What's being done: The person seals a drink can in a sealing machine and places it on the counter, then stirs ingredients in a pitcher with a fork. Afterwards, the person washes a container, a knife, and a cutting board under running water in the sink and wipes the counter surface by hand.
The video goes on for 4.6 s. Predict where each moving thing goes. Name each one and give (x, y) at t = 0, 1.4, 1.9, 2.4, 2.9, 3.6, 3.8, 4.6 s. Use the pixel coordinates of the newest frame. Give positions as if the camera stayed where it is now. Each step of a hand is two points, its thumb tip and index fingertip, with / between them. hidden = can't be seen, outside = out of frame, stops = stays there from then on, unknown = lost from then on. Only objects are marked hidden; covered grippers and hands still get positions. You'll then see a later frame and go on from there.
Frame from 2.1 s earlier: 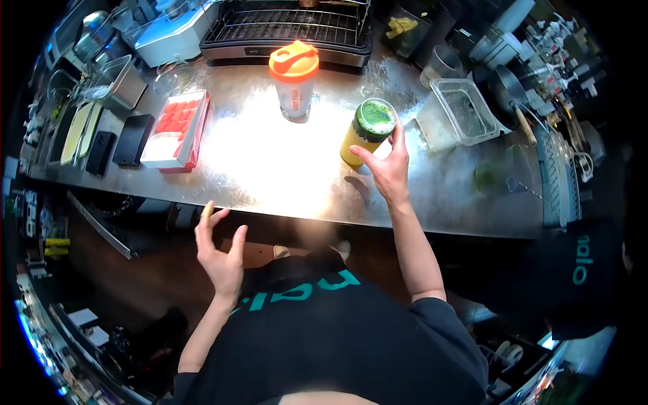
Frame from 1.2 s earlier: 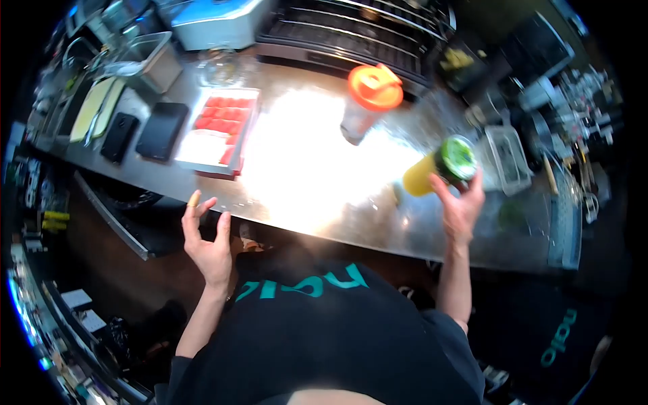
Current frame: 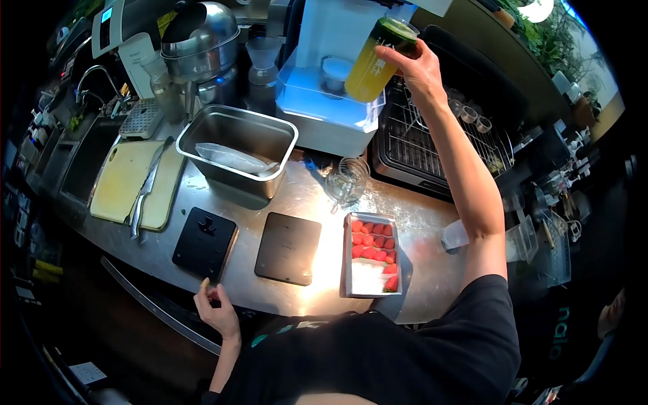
clear drink can with yellow and green drink: (380, 59) (340, 43) (342, 32) stops
silver pull-tab can lid: hidden hidden hidden hidden (356, 86) (362, 70) (383, 24) (356, 12)
right hand: (379, 48)/(392, 40) (344, 35)/(356, 29) (356, 52)/(376, 39) (362, 85)/(363, 86) (363, 85)/(363, 84) (368, 69)/(374, 68) (392, 30)/(400, 30) (376, 19)/(368, 10)

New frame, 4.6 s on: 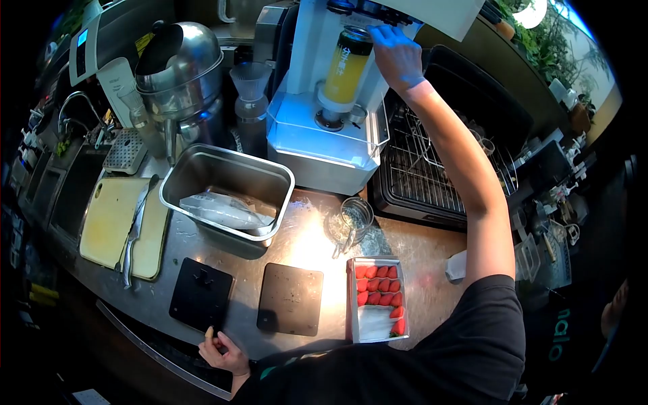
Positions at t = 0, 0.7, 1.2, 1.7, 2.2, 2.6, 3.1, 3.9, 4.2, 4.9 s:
right hand: (380, 40)/(372, 30) outside outside (406, 50)/(404, 17) (414, 126)/(412, 108) (395, 92)/(405, 80) (369, 75)/(400, 63) (346, 71)/(389, 57) (337, 73)/(378, 58) (336, 65)/(358, 57)

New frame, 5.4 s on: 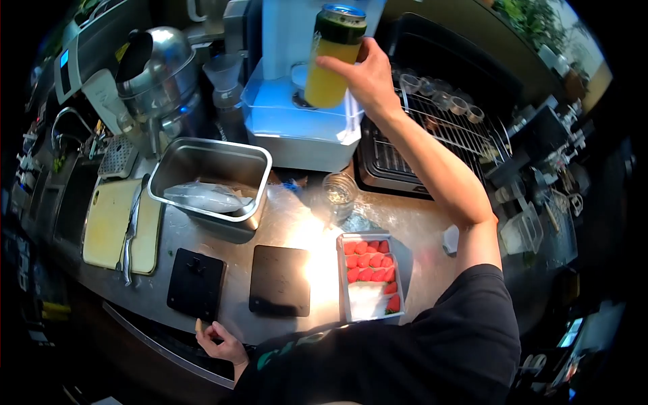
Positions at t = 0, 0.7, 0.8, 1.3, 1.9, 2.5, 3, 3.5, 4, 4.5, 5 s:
clear drink can with yellow and green drink: (334, 57) hidden hidden outside hidden hidden hidden hidden hidden hidden hidden
left hand: (214, 323)/(199, 319) (388, 336)/(388, 319) (454, 364)/(459, 352) (506, 380)/(515, 371) outside outside outside unknown
right hand: (315, 63)/(336, 45) (552, 381)/(577, 357) (547, 394)/(568, 378) unknown

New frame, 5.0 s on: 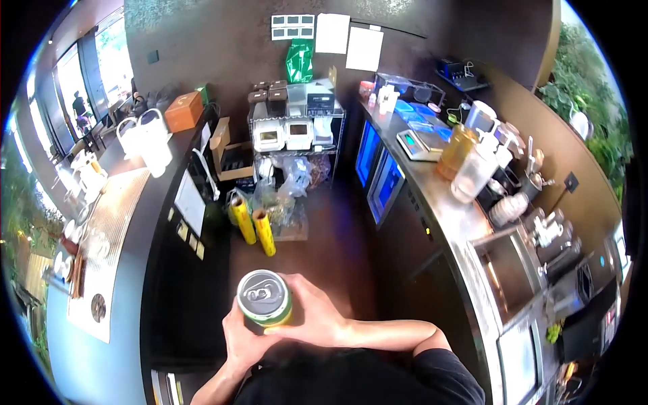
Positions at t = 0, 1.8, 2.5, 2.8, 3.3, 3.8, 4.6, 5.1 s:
clear drink can with yellow and green drink: (265, 300) (293, 99) (306, 132) (315, 215) outside hidden hidden hidden
silver pull-tab can lid: (261, 293) (288, 95) (304, 133) (317, 217) outside hidden hidden hidden
small white paper slip: hidden (372, 34) (295, 50) (225, 111) (158, 402) hidden hidden hidden
left hand: (284, 325)/(255, 295) (299, 101)/(288, 99) (316, 130)/(293, 132) (320, 198)/(303, 219) outside unknown
right hand: (271, 330)/(278, 276) (366, 36)/(370, 36) (299, 50)/(298, 50) (233, 109)/(223, 109) (155, 393)/outside unknown

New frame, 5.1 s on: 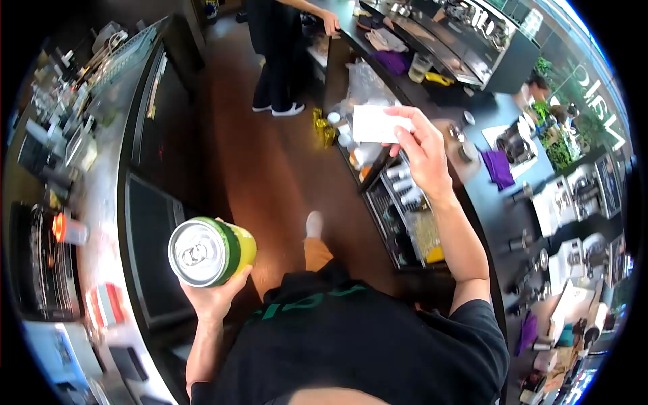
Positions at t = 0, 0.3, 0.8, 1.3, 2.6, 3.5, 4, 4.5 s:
clear drink can with yellow and green drink: (212, 252) (221, 121) (259, 32) outside outside outside outside outside
silver pull-tab can lid: (197, 253) (212, 104) (260, 21) outside outside outside outside outside
small white paper slip: (381, 125) (341, 22) outside outside hidden hidden hidden hidden
left hand: (249, 267)/(213, 233) (250, 96)/(231, 83) (272, 14)/(263, 9) outside outside outside (272, 6)/(266, 5) (247, 28)/(239, 31)
right hand: (391, 129)/(381, 114) (346, 22)/(341, 18) outside outside outside outside outside outside

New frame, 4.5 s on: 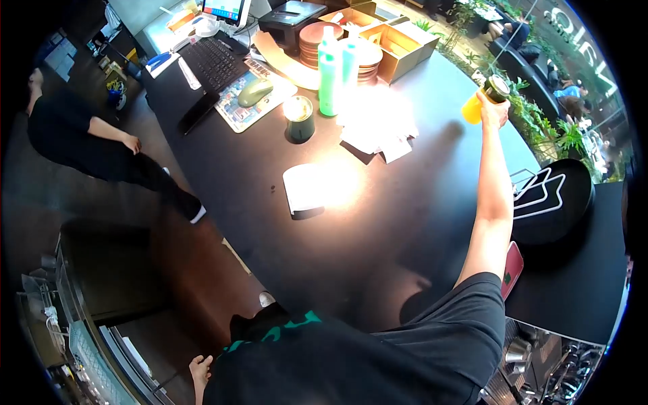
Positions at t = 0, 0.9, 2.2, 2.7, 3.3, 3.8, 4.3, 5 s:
left hand: (211, 358)/(203, 357) (220, 340)/(210, 333) (181, 278)/(187, 270) (177, 208)/(173, 193) (224, 184)/(220, 162) (220, 181)/(218, 162) (230, 179)/(221, 155) (223, 177)/(215, 154)
right hand: (476, 91)/(500, 98) (469, 97)/(505, 105) (305, 298)/(328, 297) (305, 301)/(327, 302) (314, 301)/(334, 301) (313, 300)/(332, 297) unknown

